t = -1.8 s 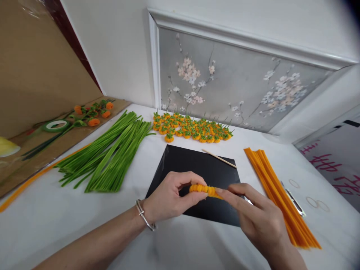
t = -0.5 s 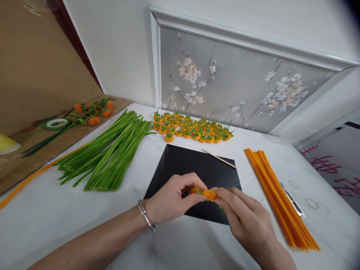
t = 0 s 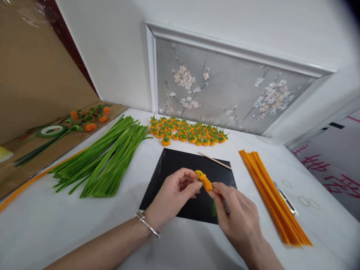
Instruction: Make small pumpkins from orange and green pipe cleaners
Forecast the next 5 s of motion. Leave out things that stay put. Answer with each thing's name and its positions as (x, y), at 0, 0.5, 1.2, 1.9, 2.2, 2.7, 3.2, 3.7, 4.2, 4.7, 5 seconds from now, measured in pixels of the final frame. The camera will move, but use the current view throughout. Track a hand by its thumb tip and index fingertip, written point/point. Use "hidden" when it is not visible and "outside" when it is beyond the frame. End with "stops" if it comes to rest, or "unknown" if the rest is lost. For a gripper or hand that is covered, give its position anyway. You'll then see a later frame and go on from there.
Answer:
orange pipe cleaner pumpkin with green stem: (205, 181) (209, 197) (205, 203) (195, 193) (196, 192) (197, 192) (201, 189) (204, 189) (202, 191) (196, 196) (195, 196)
left hand: (202, 182)/(197, 180) (207, 192)/(205, 193) (211, 194)/(203, 205) (201, 189)/(202, 185) (204, 210)/(206, 185) (202, 201)/(206, 190) (201, 193)/(208, 179) (199, 184)/(206, 174) (206, 201)/(206, 172) (206, 205)/(204, 194) (201, 201)/(205, 198)
right hand: (213, 193)/(209, 188) (216, 187)/(212, 185) (208, 188)/(204, 194) (220, 184)/(215, 175) (210, 190)/(206, 190) (216, 190)/(210, 192) (219, 193)/(210, 190) (214, 193)/(207, 193) (216, 195)/(215, 206) (210, 202)/(208, 212) (216, 205)/(214, 218)

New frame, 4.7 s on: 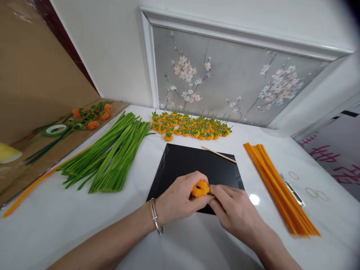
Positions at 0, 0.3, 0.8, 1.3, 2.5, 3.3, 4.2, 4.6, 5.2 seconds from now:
orange pipe cleaner pumpkin with green stem: (201, 189) (199, 189) (199, 184) (202, 181) (208, 184) (209, 185) (211, 183) stops
left hand: (211, 197)/(209, 187) (206, 194)/(209, 191) (206, 193)/(206, 181) (206, 190)/(208, 179) (206, 188)/(211, 181) (208, 194)/(214, 178) (209, 187)/(206, 203) (212, 191)/(209, 207) (213, 196)/(212, 202)
right hand: (214, 195)/(213, 205) (220, 197)/(219, 210) (221, 195)/(212, 191) (223, 186)/(208, 176) (221, 184)/(217, 186) (219, 187)/(216, 185) (222, 186)/(218, 180) (223, 186)/(215, 183) (222, 185)/(215, 187)

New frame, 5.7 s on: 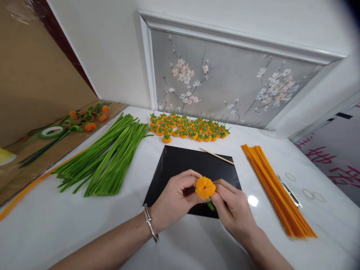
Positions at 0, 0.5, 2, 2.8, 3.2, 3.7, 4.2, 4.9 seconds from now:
orange pipe cleaner pumpkin with green stem: (205, 188) (202, 188) (202, 189) (200, 184) (200, 182) (200, 183) (204, 200) (200, 189)
left hand: (210, 194)/(205, 198) (211, 206)/(207, 182) (214, 189)/(210, 191) (205, 180)/(208, 182) (203, 178)/(206, 177) (207, 182)/(206, 179) (210, 193)/(204, 190) (200, 181)/(203, 185)
right hand: (213, 192)/(214, 206) (206, 193)/(216, 208) (209, 186)/(209, 185) (202, 199)/(195, 201) (214, 186)/(205, 186) (212, 187)/(204, 182) (211, 190)/(206, 193) (211, 189)/(205, 195)

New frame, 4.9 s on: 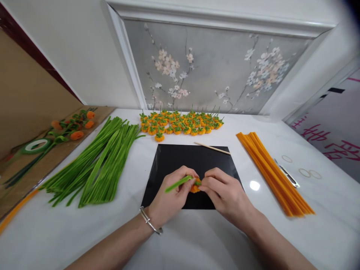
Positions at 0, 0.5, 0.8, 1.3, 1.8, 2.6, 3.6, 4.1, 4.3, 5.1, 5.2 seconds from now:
orange pipe cleaner pumpkin with green stem: (195, 185) (196, 196) (197, 196) (201, 194) (193, 180) (192, 178) (195, 175) (203, 175) (201, 178) stops
left hand: (194, 178)/(198, 181) (198, 187)/(194, 178) (199, 190)/(194, 180) (200, 193)/(206, 200) (191, 177)/(196, 180) (192, 172)/(192, 171) (198, 176)/(196, 178) (199, 179)/(200, 180) (200, 183)/(201, 183) (198, 181)/(203, 179) (198, 182)/(204, 179)
right hand: (206, 184)/(201, 191) (210, 183)/(193, 184) (207, 182)/(203, 187) (207, 180)/(206, 187) (204, 184)/(203, 191) (200, 180)/(206, 170) (207, 179)/(207, 168) (206, 181)/(203, 167) (204, 184)/(197, 169) (206, 183)/(201, 178) (206, 183)/(200, 180)

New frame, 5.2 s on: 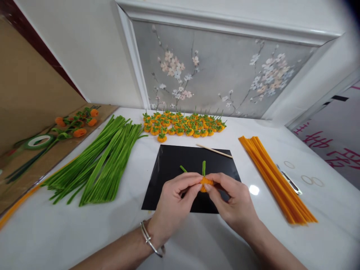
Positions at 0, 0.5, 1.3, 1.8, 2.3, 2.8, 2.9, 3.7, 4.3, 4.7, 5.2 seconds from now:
orange pipe cleaner pumpkin with green stem: (205, 184) (206, 183) (198, 180) (197, 183) (198, 183) (200, 184) (202, 185) (206, 185) (207, 186) (206, 185) (205, 181)
left hand: (201, 184)/(208, 182) (204, 189)/(210, 181) (199, 187)/(202, 173) (192, 184)/(203, 177) (194, 186)/(205, 176) (200, 189)/(209, 174) (202, 193)/(210, 173) (204, 185)/(203, 182) (200, 188)/(210, 182) (203, 179)/(206, 177) (207, 187)/(207, 174)
right hand: (210, 186)/(204, 182) (207, 181)/(206, 179) (211, 180)/(207, 177) (202, 186)/(197, 183) (205, 185)/(200, 185) (204, 181)/(201, 178) (205, 182)/(201, 180) (211, 183)/(206, 182) (208, 182)/(207, 184) (211, 179)/(205, 177) (210, 185)/(206, 176)

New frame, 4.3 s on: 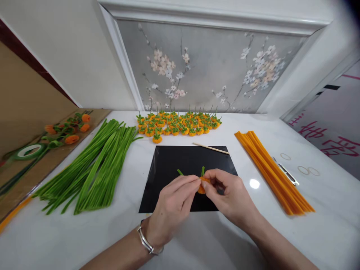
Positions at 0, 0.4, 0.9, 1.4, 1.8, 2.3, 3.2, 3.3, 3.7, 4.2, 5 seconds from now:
orange pipe cleaner pumpkin with green stem: (203, 185) (201, 184) (200, 181) (200, 185) (201, 183) (201, 185) (201, 181) (200, 180) (200, 181) (201, 182) (196, 180)
left hand: (196, 188)/(206, 182) (198, 179)/(201, 176) (202, 187)/(202, 173) (202, 192)/(204, 179) (204, 196)/(206, 175) (204, 192)/(207, 177) (198, 179)/(197, 180) (197, 177)/(197, 180) (201, 182)/(202, 179) (202, 181)/(205, 176) (197, 182)/(198, 176)
right hand: (204, 182)/(203, 184) (206, 178)/(200, 176) (205, 185)/(201, 175) (206, 191)/(202, 177) (205, 181)/(203, 177) (206, 181)/(201, 182) (205, 174)/(201, 172) (204, 174)/(199, 172) (202, 177)/(199, 177) (203, 176)/(197, 177) (203, 183)/(194, 174)

